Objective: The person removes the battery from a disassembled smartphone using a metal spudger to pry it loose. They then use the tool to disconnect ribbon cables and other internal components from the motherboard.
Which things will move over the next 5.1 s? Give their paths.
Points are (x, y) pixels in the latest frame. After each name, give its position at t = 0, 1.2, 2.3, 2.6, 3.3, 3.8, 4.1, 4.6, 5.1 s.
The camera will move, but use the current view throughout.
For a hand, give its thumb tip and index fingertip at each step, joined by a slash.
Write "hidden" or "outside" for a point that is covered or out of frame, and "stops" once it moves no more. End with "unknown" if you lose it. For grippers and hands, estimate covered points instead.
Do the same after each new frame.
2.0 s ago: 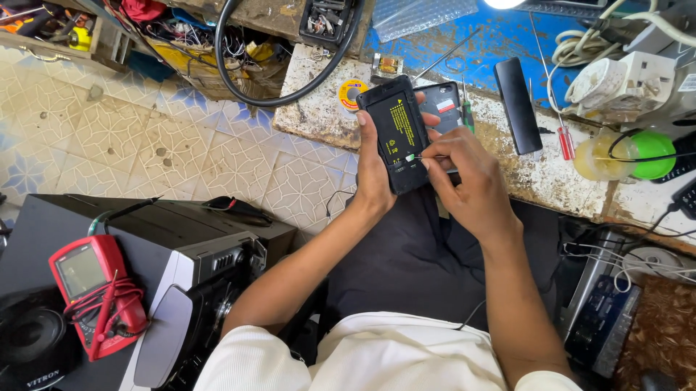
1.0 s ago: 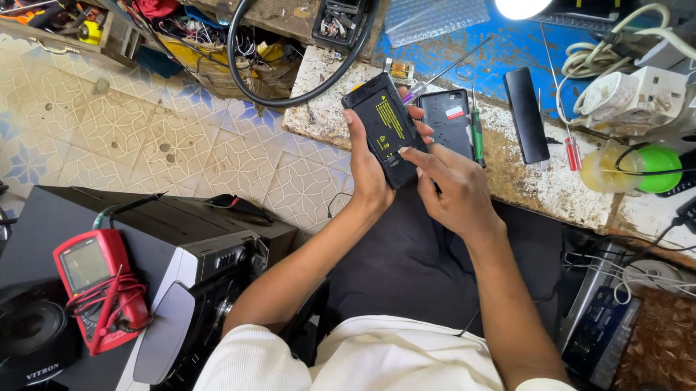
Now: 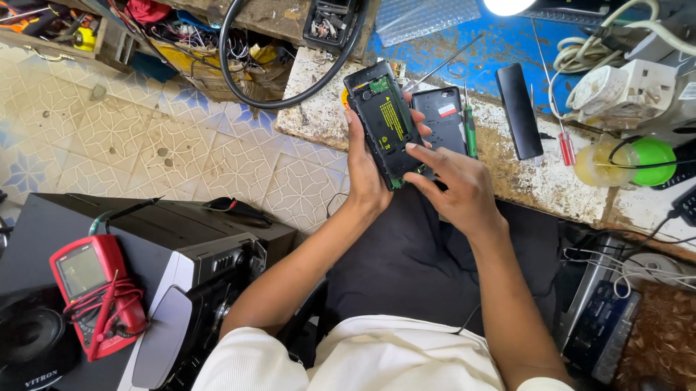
opened smartphone with green motherboard: (385, 125) (414, 144) (404, 136) (420, 149) (444, 184) (447, 185) (444, 183) (413, 148) (397, 140)
black battery with yellow text: (386, 121) (444, 131) (436, 119) (468, 131) (508, 167) (542, 165) (544, 163) (580, 106) (510, 113)
black plastic phone midframe: (396, 160) (494, 91) (472, 102) (505, 93) stops
left hand: (344, 115)/(408, 95) (376, 115)/(444, 110) (362, 112)/(427, 98) (384, 115)/(453, 115) (437, 149)/(471, 165) (444, 153)/(476, 175) (448, 148)/(476, 171) (384, 118)/(439, 114) (353, 122)/(415, 99)
right hand: (408, 172)/(406, 142) (518, 125)/(520, 119) (495, 142)/(479, 134) (465, 151)/(453, 141) (474, 146)/(476, 153) (470, 150)/(485, 163) (469, 157)/(470, 149) (551, 116)/(533, 117) (497, 127)/(488, 105)

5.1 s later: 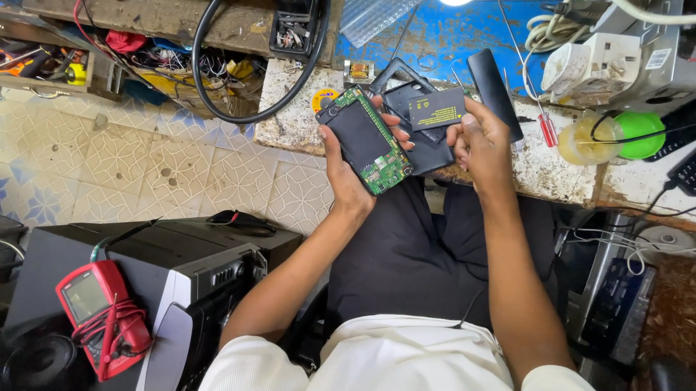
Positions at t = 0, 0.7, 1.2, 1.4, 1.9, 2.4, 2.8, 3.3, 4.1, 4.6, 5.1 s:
opened smartphone with green motherboard: (364, 141) (358, 134) (347, 133) (348, 133) (360, 136) (373, 142) (381, 145) (399, 161) (420, 174) (426, 162) (424, 162)
black battery with yellow text: (437, 110) (472, 41) stops
dark phone back cover: (427, 149) (427, 149) (427, 149) (427, 149) (427, 149) (452, 66) stops
left hand: (317, 128)/(378, 98) (310, 128)/(369, 91) (302, 128)/(352, 92) (304, 129)/(353, 94) (311, 128)/(369, 96) (324, 128)/(390, 102) (333, 125)/(403, 109) (353, 132)/(433, 131) (416, 166)/(435, 139) (429, 185)/(438, 138) (426, 186)/(435, 136)
right hand: (467, 116)/(457, 95) (441, 146)/(430, 146) (421, 170)/(408, 169) (434, 159)/(423, 153) (445, 131)/(430, 123) (464, 122)/(439, 99) (450, 127)/(427, 117) (462, 137)/(433, 109) (441, 139)/(439, 132) (444, 145)/(439, 137) (448, 145)/(437, 136)

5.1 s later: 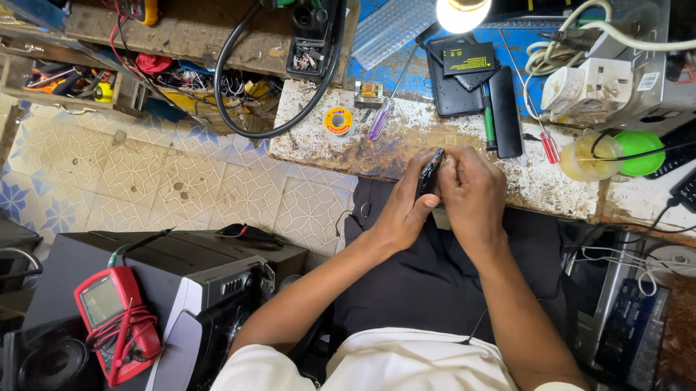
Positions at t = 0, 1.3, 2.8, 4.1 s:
opened smartphone with green motherboard: (430, 174) (388, 164) (380, 164) (382, 157)
left hand: (431, 194)/(440, 149) (340, 140)/(407, 125) (332, 143)/(395, 124) (327, 141)/(394, 111)
right hand: (451, 158)/(442, 150) (461, 172)/(422, 142) (432, 177)/(418, 185) (430, 165)/(417, 185)

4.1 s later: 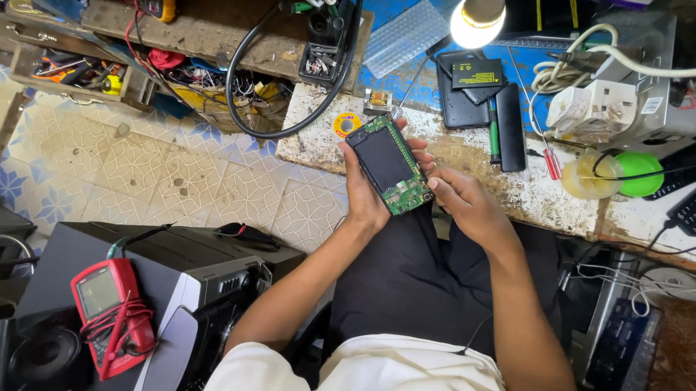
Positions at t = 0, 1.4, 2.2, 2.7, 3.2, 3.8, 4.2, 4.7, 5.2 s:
opened smartphone with green motherboard: (389, 164) (465, 209) (428, 178) (431, 178) (434, 180) (428, 174) stops
left hand: (337, 145)/(404, 120) (450, 199)/(490, 200) (405, 155)/(451, 161) (406, 155)/(454, 161) (408, 160)/(446, 162) (403, 154)/(454, 156) stops
right hand: (436, 174)/(422, 193) (490, 157)/(487, 170) (482, 151)/(466, 123) (469, 154)/(451, 139) (468, 153)/(453, 151) (438, 216)/(445, 207) (430, 226)/(437, 211) (434, 220)/(439, 213) (474, 215)/(475, 188)

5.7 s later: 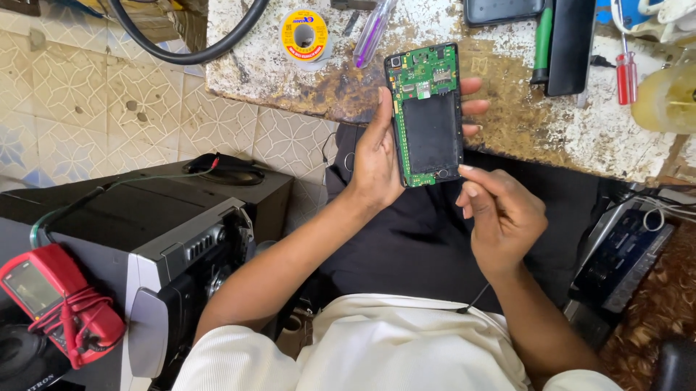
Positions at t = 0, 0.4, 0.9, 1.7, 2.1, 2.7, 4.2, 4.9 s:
small metal spudger: hidden (452, 185) (443, 186) (441, 189) (436, 188) (435, 189) (445, 194) (449, 182)
left hand: (382, 88)/(461, 75) (383, 87)/(460, 75) (383, 88)/(462, 79) (383, 91)/(466, 91) (384, 89)/(463, 87) (381, 89)/(461, 87) (377, 91)/(460, 91) (387, 92)/(470, 95)
right hand: (473, 181)/(462, 168) (464, 192)/(471, 190) (453, 188)/(460, 190) (450, 191)/(457, 193) (444, 193)/(449, 194) (444, 194)/(448, 197) (451, 205)/(453, 201) (463, 188)/(460, 184)

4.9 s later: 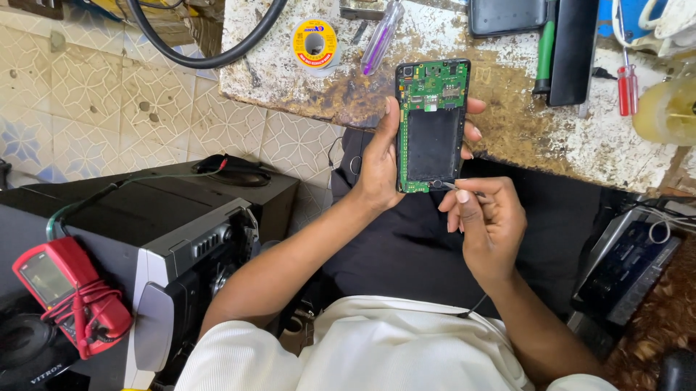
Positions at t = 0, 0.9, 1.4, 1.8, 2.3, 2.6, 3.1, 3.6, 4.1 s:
opened smartphone with green motherboard: (432, 126) (433, 128) (436, 131) (434, 130) (428, 139) (425, 141) (411, 135) stops
small metal spudger: (450, 187) (449, 185) (446, 188) (447, 187) (525, 147) (470, 107) (402, 140) (403, 133) (402, 134)
left hand: (391, 98)/(471, 103) (393, 101)/(477, 112) (397, 99)/(478, 109) (394, 97)/(477, 107) (385, 97)/(472, 126) (379, 98)/(458, 106) (363, 97)/(441, 90) (360, 96)/(440, 83) (356, 97)/(442, 79)
right hand: (463, 193)/(461, 189) (463, 187)/(470, 185) (463, 186)/(462, 179) (464, 189)/(465, 180) (535, 158)/(537, 126) (477, 107)/(484, 106) (416, 140)/(409, 134) (419, 135)/(412, 130) (419, 135)/(411, 129)

